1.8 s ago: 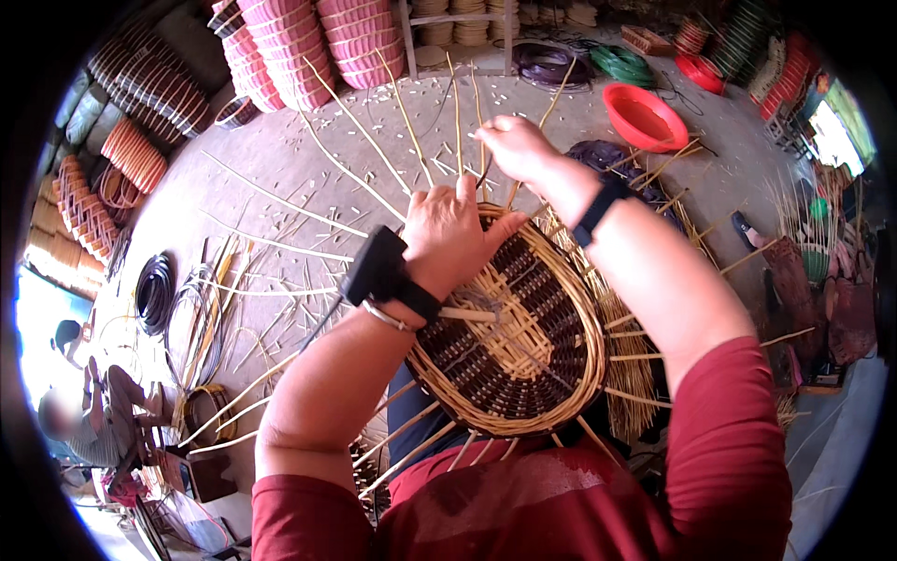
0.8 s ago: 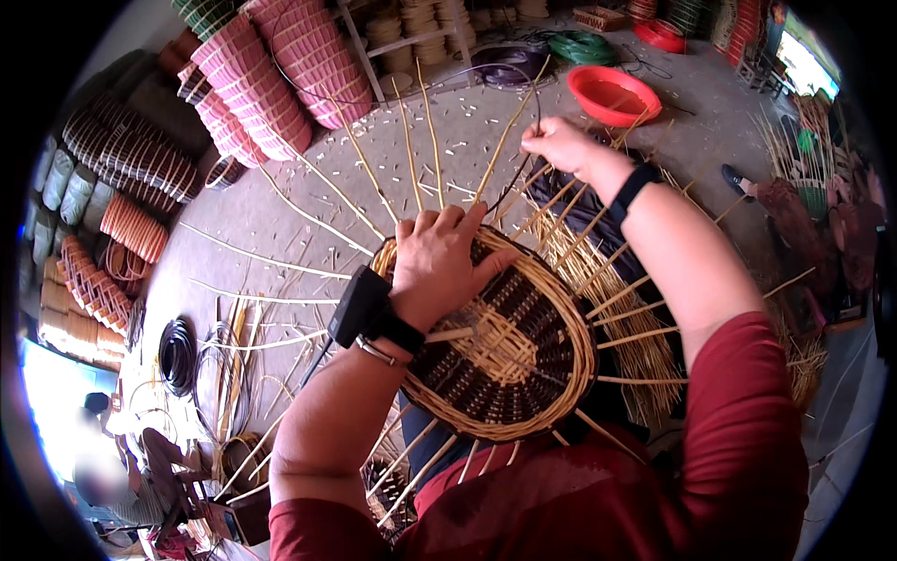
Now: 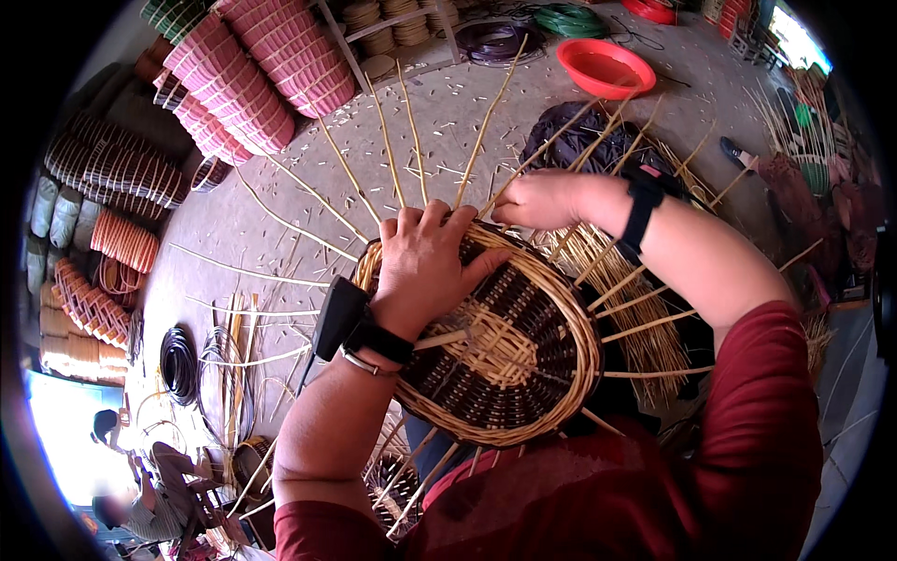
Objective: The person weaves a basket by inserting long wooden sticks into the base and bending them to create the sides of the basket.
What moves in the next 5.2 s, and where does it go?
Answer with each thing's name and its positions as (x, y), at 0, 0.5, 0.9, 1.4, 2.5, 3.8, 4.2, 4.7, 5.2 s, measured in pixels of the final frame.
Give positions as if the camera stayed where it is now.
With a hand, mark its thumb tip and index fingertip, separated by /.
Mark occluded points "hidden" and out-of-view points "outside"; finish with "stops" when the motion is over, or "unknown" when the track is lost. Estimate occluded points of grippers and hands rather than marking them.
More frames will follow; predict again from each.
long dark weaving strand: (498, 213) (510, 214) (537, 237) (552, 237) (618, 246) (603, 281) (712, 318) (713, 332) (719, 316)
left hand: (514, 273)/(478, 229) (502, 272)/(473, 226) (540, 291)/(526, 229) (557, 296)/(525, 251) (598, 318)/(580, 288) (588, 313)/(581, 285) (601, 316)/(601, 289) (622, 301)/(591, 301) (596, 338)/(614, 325)
right hand: (506, 229)/(515, 230) (551, 237)/(533, 223) (564, 265)/(555, 250) (559, 212)/(566, 205) (636, 212)/(644, 203) (617, 295)/(619, 296) (621, 365)/(616, 335) (618, 382)/(615, 344) (618, 380)/(613, 341)

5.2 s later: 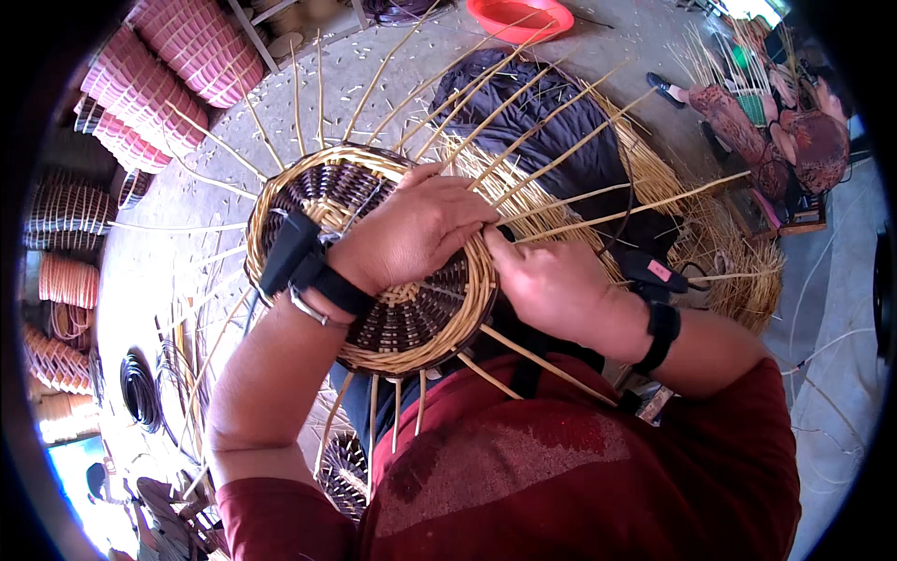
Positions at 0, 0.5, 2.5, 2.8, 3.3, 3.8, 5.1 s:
oval wicker basket with radiating stakes: (373, 261) (373, 259) (362, 263) (368, 252) (365, 225) (333, 253) (342, 238)
long dark weaving strand: (629, 196) (550, 222) (603, 300) (571, 288) (628, 219) (657, 306) (675, 273)
left hand: (488, 238)/(507, 222) (504, 261)/(512, 228) (521, 306)/(511, 288) (519, 275)/(504, 261) (501, 222)/(482, 216) (478, 220)/(454, 217) (473, 296)/(501, 276)
right hand: (527, 283)/(512, 242) (555, 228)/(592, 218) (661, 210)/(663, 212) (598, 306)/(600, 297) (692, 213)/(700, 209) (711, 281)/(704, 248) (531, 330)/(507, 296)

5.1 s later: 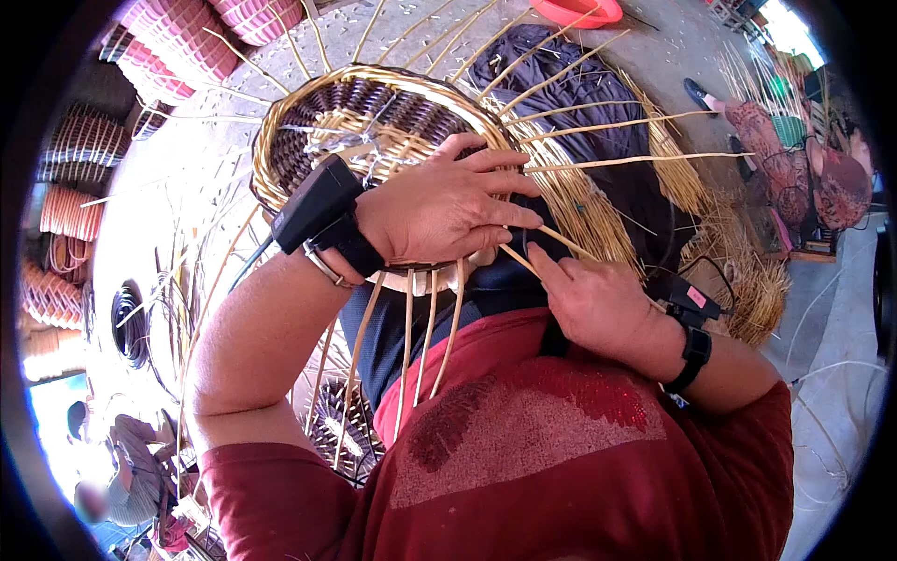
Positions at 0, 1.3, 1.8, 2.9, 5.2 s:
oval wicker basket with radiating stakes: (385, 168) (374, 152) (362, 170) (88, 120) (365, 175)
long dark weaving strand: (715, 269) (663, 214) (638, 232) (525, 94) (258, 79)
left hand: (515, 251)/(547, 236) (461, 83)/(447, 66) (483, 160)/(491, 109) unknown
right hand: (565, 297)/(547, 258) (451, 339)/(471, 292) (409, 326)/(436, 329) (643, 169)/(657, 164) (536, 329)/(526, 305)

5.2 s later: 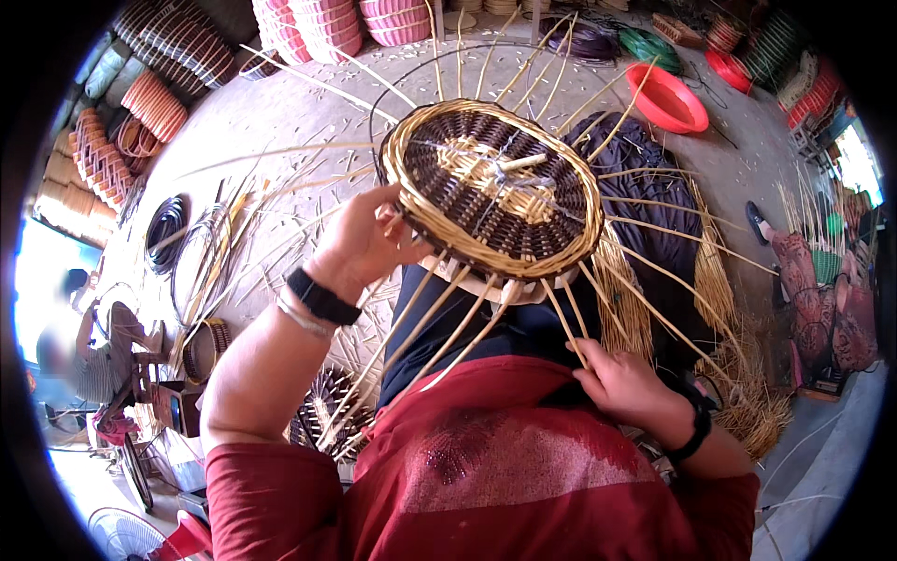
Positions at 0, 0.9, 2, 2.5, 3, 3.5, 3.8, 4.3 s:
oval wicker basket with radiating stakes: (491, 189) (503, 215) (508, 233) (510, 228) (506, 225) (507, 243) (499, 238) (509, 242)
long dark weaving strand: (435, 59) (436, 87) (466, 83) (485, 69) (494, 52) (540, 73) (530, 63) (564, 77)
left hand: (413, 212)/(422, 211) (453, 270)/(449, 233) (445, 192)/(406, 147) (435, 205)/(409, 170) (434, 204)/(433, 174) (403, 155)/(405, 114) (448, 154)/(449, 127) (449, 163)/(449, 162)
right hand: (588, 384)/(584, 359) (383, 124)/(392, 132) (417, 125)/(417, 129) (424, 122)/(431, 125) (451, 90)/(462, 76) (499, 109)/(500, 97) (485, 108)/(499, 90) (506, 131)/(515, 112)

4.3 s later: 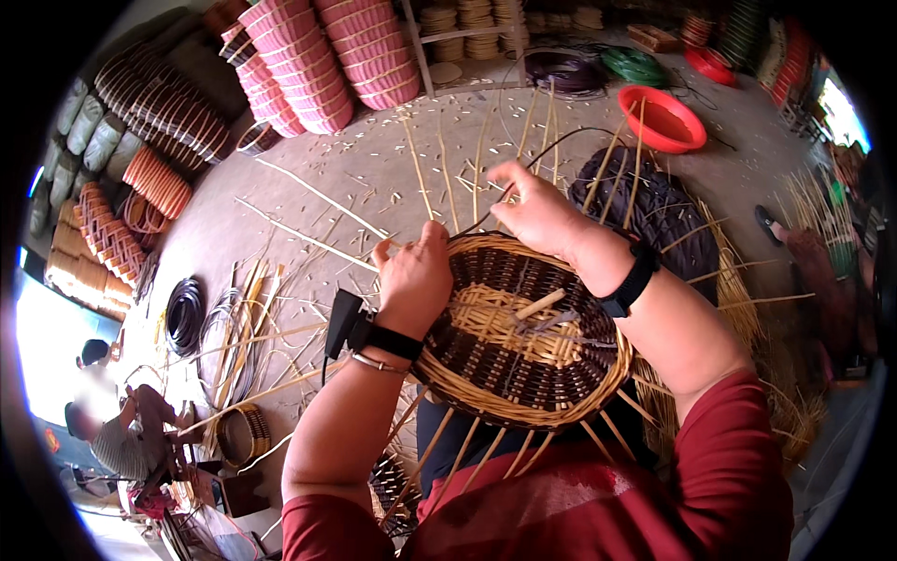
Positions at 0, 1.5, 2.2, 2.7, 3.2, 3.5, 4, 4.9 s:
long dark weaving strand: (554, 143) (526, 171) (543, 180) (552, 228) (584, 211) (595, 192) (684, 252) (621, 272)
left hand: (448, 257)/(448, 254) (519, 262)/(499, 222) (535, 268)/(518, 223) (555, 275)/(532, 243) (596, 294)/(580, 252) (577, 299)/(570, 273) (585, 296)/(585, 266) (586, 331)/(582, 292)
right hand: (501, 215)/(508, 188) (538, 207)/(525, 211) (568, 223)/(561, 217) (560, 190)/(570, 173) (595, 207)/(598, 202) (598, 218)/(618, 168) (675, 275)/(656, 267) (597, 306)/(607, 306)

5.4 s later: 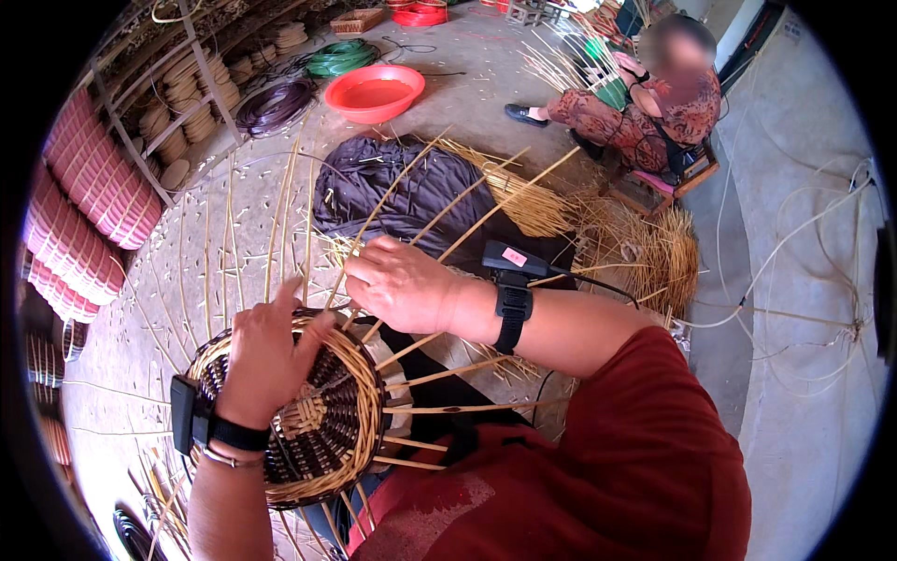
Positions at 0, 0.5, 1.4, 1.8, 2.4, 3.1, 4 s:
oval wicker basket with radiating stakes: (287, 407) (295, 412) (302, 399) (295, 393) (288, 374) (311, 351) (279, 368)
long dark weaving strand: (348, 302) (432, 278) (437, 256) (442, 318) (469, 336) (491, 333) (477, 374)
left hand: (338, 330)/(310, 304) (347, 327)/(338, 312) (412, 336)/(408, 307) (409, 325)/(401, 315) (421, 347)/(439, 319) (463, 320)/(457, 310) (429, 393)/(426, 376)
right hand: (370, 318)/(375, 308) (395, 368)/(395, 357) (467, 262)/(465, 248) (446, 275)/(454, 282) (472, 400)/(447, 380) (507, 335)/(503, 328) (511, 389)/(500, 373)

